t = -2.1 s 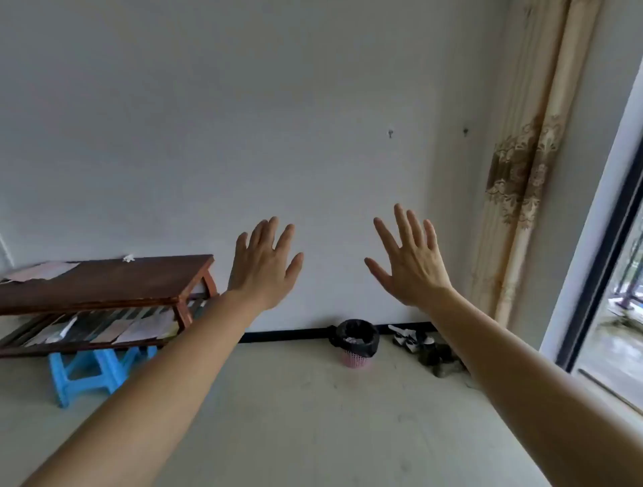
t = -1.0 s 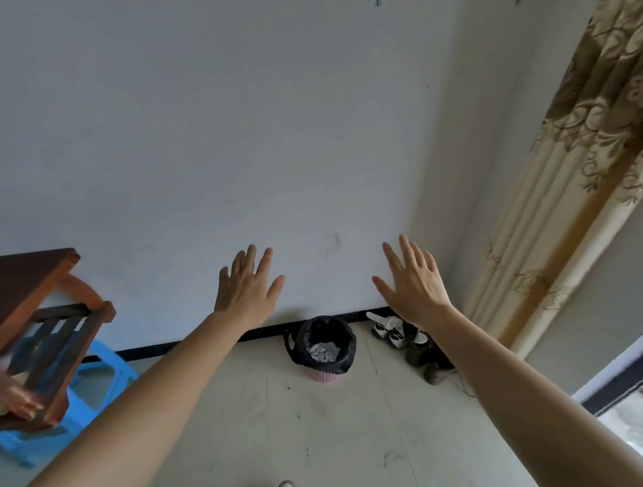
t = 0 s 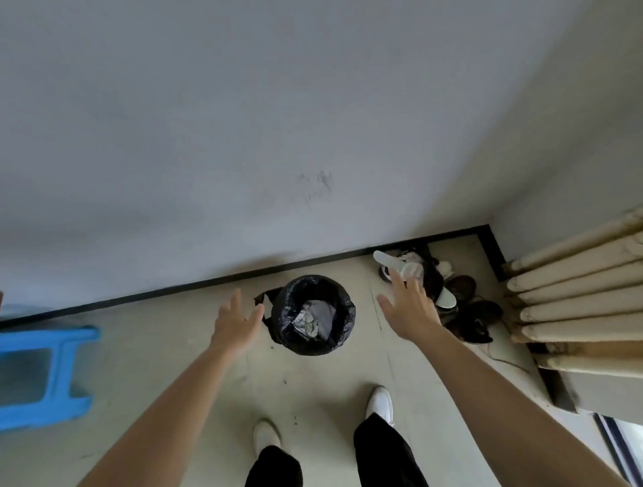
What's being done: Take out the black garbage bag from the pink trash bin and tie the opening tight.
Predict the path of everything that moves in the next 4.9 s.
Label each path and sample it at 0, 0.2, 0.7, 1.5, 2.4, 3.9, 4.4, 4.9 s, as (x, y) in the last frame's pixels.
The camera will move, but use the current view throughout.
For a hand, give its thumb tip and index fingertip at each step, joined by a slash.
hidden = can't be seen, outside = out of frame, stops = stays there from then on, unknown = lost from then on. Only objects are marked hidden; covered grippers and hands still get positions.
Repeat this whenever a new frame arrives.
black garbage bag: (311, 315) (311, 315) (314, 310) (319, 313) (310, 290) (286, 339) (192, 375) (151, 410)
left hand: (261, 303)/(236, 290) (275, 303)/(258, 297) (277, 309)/(278, 319) (279, 302)/(275, 312) (276, 291)/(272, 298) (207, 315)/(208, 317) (68, 362)/(110, 364) (87, 387)/(86, 390)
right hand: (380, 294)/(392, 268) (372, 308)/(382, 294) (351, 319)/(346, 331) (356, 330)/(360, 331) (351, 284)/(354, 284) (330, 306)/(344, 305) (244, 316)/(248, 318) (211, 351)/(206, 358)

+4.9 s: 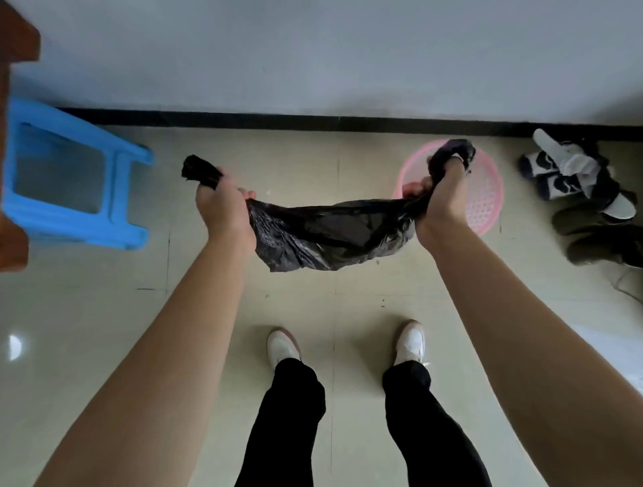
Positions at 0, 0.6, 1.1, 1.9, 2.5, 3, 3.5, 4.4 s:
black garbage bag: (330, 233) (316, 247) (321, 211) (328, 213) (338, 222) (342, 232) (347, 231) (337, 232)
left hand: (230, 177)/(232, 179) (262, 201)/(260, 198) (282, 162)/(290, 161) (297, 168)/(303, 179) (334, 201)/(325, 219) (332, 206)/(335, 224) (338, 207)/(340, 220) (338, 201)/(334, 219)
right hand: (440, 165)/(429, 174) (349, 220)/(384, 196) (368, 165)/(355, 158) (341, 206)/(345, 203) (348, 212)/(353, 213) (352, 224)/(351, 214) (355, 198)/(353, 199) (349, 219)/(348, 205)

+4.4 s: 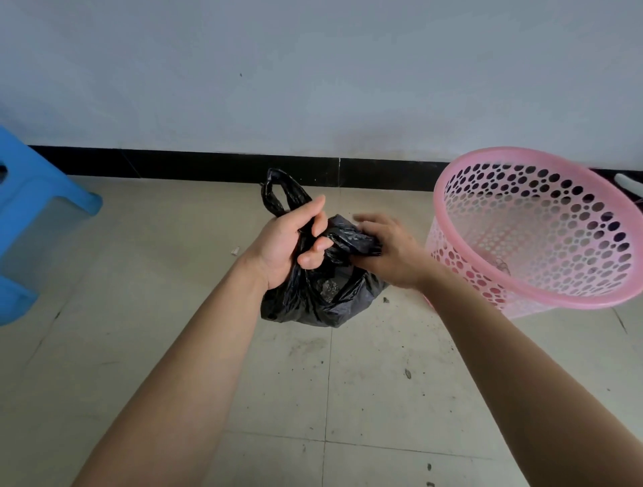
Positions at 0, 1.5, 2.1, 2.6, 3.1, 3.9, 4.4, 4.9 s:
black garbage bag: (323, 276) (318, 274) (333, 273) (340, 274) (330, 283) (328, 285) (335, 283) (341, 285)
left hand: (323, 199)/(315, 233) (185, 240)/(223, 248) (301, 258)/(298, 252) (313, 223)/(309, 241) (297, 255)/(299, 275) (280, 245)/(290, 261) (284, 211)/(286, 224) (295, 224)/(300, 236)
right hand: (348, 259)/(347, 236) (396, 237)/(387, 241) (353, 243)/(362, 244) (378, 221)/(357, 235) (365, 250)/(361, 270) (366, 248)/(358, 274) (376, 230)/(372, 261) (358, 236)/(354, 240)

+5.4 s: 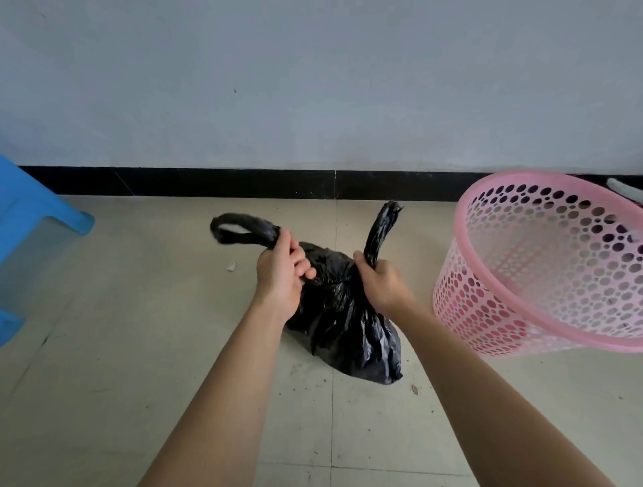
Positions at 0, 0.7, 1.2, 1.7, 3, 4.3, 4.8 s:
black garbage bag: (342, 311) (339, 320) (335, 319) (349, 328) (336, 302) (337, 323) (340, 326)
left hand: (289, 232)/(295, 249) (307, 244)/(300, 262) (325, 265)/(330, 268) (349, 281)/(333, 298) (323, 273)/(288, 270) (312, 275)/(306, 273) (320, 285)/(318, 278)
right hand: (356, 250)/(369, 274) (340, 280)/(346, 284) (335, 283)/(329, 289) (375, 209)/(349, 241) (360, 269)/(379, 280) (349, 300)/(347, 292) (351, 311)/(350, 302)

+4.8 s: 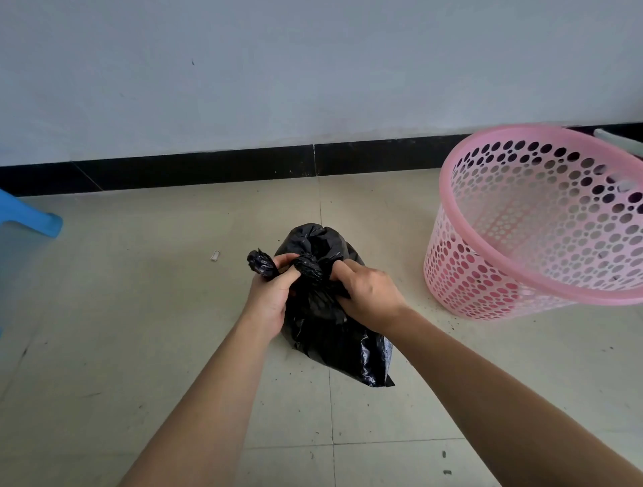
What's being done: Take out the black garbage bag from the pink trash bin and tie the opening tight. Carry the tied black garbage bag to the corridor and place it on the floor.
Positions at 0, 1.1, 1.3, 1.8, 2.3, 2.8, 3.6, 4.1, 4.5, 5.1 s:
black garbage bag: (330, 306) (341, 306) (338, 303) (339, 298) (323, 286) hidden hidden hidden hidden hidden
left hand: (306, 266)/(303, 259) (308, 272)/(298, 266) (315, 266)/(305, 261) (295, 262)/(286, 256) (277, 257)/(286, 270) unknown
right hand: (340, 290)/(338, 280) (330, 261)/(327, 261) (337, 246)/(341, 245) (372, 251)/(379, 246) (354, 249)/(363, 233) unknown

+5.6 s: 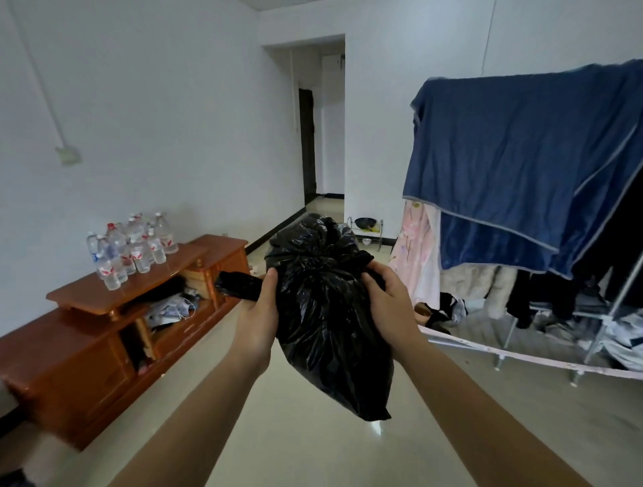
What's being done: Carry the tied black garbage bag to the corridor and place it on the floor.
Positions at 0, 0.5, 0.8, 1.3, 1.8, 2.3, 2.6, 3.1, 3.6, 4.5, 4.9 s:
black garbage bag: (329, 309) (298, 206) (285, 190) (290, 176) (290, 166) (294, 157) (302, 156) (304, 151) (307, 148) (309, 158) (311, 172)
left hand: (276, 267)/(289, 274) (272, 182)/(280, 189) (265, 171)/(271, 178) (277, 161)/(280, 169) (279, 158)/(281, 159) (285, 152)/(287, 153) (295, 150)/(296, 152) (299, 149)/(300, 148) (302, 147)/(304, 146) (305, 156)/(305, 158) (307, 171)/(306, 173)
right hand: (365, 272)/(361, 260) (316, 189)/(314, 185) (298, 177)/(297, 174) (300, 166)/(300, 165) (303, 158)/(300, 156) (300, 149)/(301, 148) (307, 151)/(309, 148) (310, 147)/(310, 145) (312, 144)/(313, 143) (313, 157)/(312, 158) (316, 170)/(315, 172)

